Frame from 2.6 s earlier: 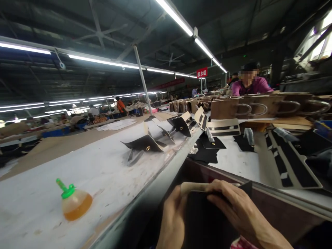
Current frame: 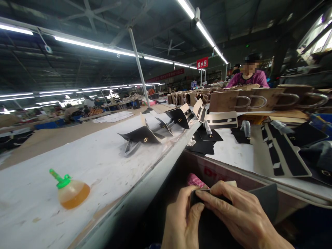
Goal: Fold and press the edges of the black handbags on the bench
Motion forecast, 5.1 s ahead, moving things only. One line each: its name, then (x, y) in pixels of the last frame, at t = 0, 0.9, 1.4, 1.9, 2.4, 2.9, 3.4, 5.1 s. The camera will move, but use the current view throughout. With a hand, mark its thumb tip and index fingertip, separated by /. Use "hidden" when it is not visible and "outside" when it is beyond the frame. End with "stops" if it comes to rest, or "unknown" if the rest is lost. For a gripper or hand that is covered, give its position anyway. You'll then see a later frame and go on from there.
black and beige handbag panel with lining: (223, 218) (211, 216) (201, 214) (203, 210) (213, 198) (195, 188) (216, 202) (228, 213)
right hand: (211, 198)/(196, 190) (209, 185)/(212, 186) (210, 183)/(200, 182) (209, 182)/(205, 188) (205, 188)/(198, 190) (229, 173)/(226, 175) (238, 172)/(239, 177) (246, 182)/(251, 197)

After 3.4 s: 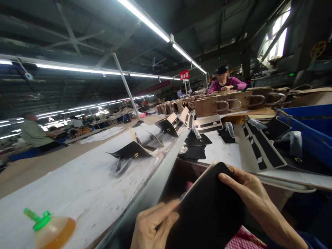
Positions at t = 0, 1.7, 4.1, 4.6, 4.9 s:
black and beige handbag panel with lining: (206, 209) (217, 218) (233, 190) outside hidden
left hand: (174, 210)/(181, 200) (195, 205)/(202, 204) unknown
right hand: (217, 175)/(221, 179) (222, 183)/(228, 197) (258, 161)/(259, 166) (215, 145)/(215, 143) (193, 160)/(194, 156)

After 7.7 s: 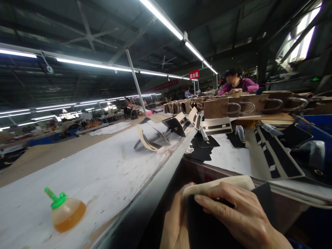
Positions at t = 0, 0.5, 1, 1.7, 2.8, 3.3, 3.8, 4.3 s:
black lining sheet: (220, 218) (223, 221) (224, 224) (223, 224) (211, 224) (205, 224) (206, 211) (196, 199)
black and beige handbag panel with handle: (210, 194) (215, 196) (216, 198) (218, 197) (205, 200) (194, 202) (196, 193) (196, 179)
left hand: (189, 200)/(188, 188) (196, 206)/(197, 192) unknown
right hand: (211, 204)/(197, 197) (216, 207)/(198, 198) (214, 201)/(198, 196) (207, 203)/(191, 195) (206, 189)/(206, 186) (207, 188)/(201, 185) (199, 184)/(195, 191) (221, 176)/(222, 173)

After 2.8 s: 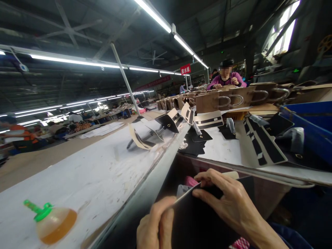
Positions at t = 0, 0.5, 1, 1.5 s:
black lining sheet: (202, 218) (197, 218) (198, 205) (188, 194)
black and beige handbag panel with handle: (197, 194) (188, 197) (191, 187) (188, 174)
right hand: (196, 184)/(197, 181) (198, 182)/(193, 180) (190, 179)/(187, 186) (211, 169)/(213, 166)

